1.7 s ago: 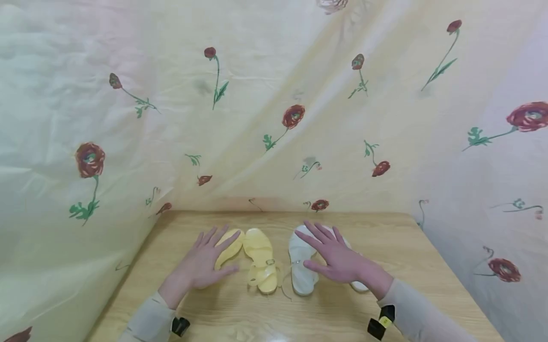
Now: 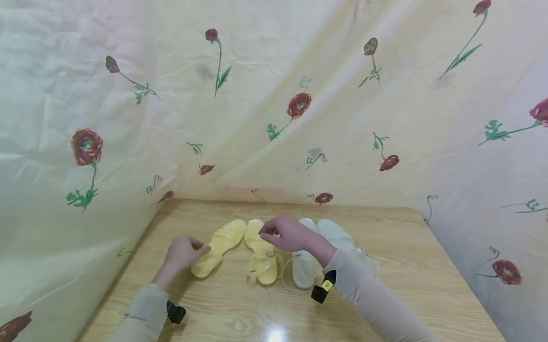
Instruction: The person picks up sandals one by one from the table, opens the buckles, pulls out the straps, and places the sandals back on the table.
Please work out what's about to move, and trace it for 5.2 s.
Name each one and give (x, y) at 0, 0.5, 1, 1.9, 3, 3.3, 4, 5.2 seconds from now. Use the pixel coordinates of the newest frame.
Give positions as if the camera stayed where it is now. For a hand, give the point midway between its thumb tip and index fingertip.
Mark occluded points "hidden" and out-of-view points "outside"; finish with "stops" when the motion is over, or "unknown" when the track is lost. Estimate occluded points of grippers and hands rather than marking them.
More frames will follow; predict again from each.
yellow sandal: (218, 248) (224, 254) (225, 258) (227, 260) (228, 259) stops
left hand: (215, 249) (225, 255) (223, 262) (225, 264) (228, 264) (229, 265) (234, 265) (234, 266)
right hand: (268, 237) (242, 249) (223, 259) (224, 262) (230, 264) (230, 265) (235, 264) (235, 265)

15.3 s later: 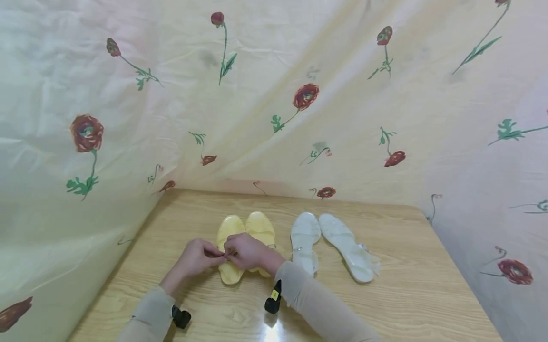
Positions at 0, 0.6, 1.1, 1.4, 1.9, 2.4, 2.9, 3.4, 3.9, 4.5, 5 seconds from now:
left hand: (234, 259) (233, 258) (234, 259) (233, 258) (233, 257) (224, 233) (229, 246) (233, 259) (228, 250) stops
right hand: (236, 257) (233, 256) (238, 255) (237, 255) (238, 248) (231, 235) (243, 246) (241, 257) (232, 253) (233, 253) (238, 254)

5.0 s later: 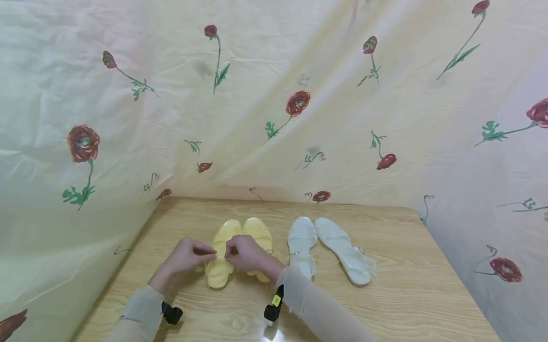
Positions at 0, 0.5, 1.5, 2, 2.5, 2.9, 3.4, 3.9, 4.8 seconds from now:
right hand: (235, 259) (232, 255) (226, 253) (231, 252) (231, 255) (228, 251) (227, 258) stops

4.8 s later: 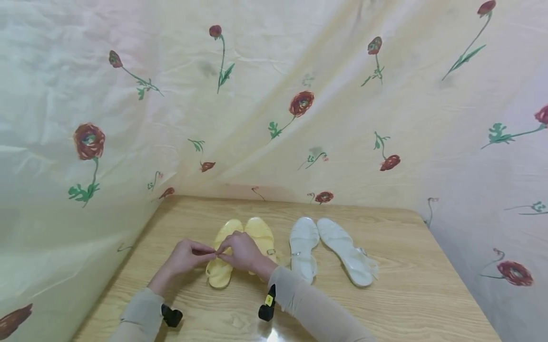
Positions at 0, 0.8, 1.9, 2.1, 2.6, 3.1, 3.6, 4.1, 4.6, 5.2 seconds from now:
left hand: (224, 254) (223, 254) (222, 254) (223, 253) (217, 230) (269, 246) (279, 252) stops
right hand: (226, 256) (227, 254) (233, 254) (233, 246) (248, 227) (286, 238) (288, 253) stops

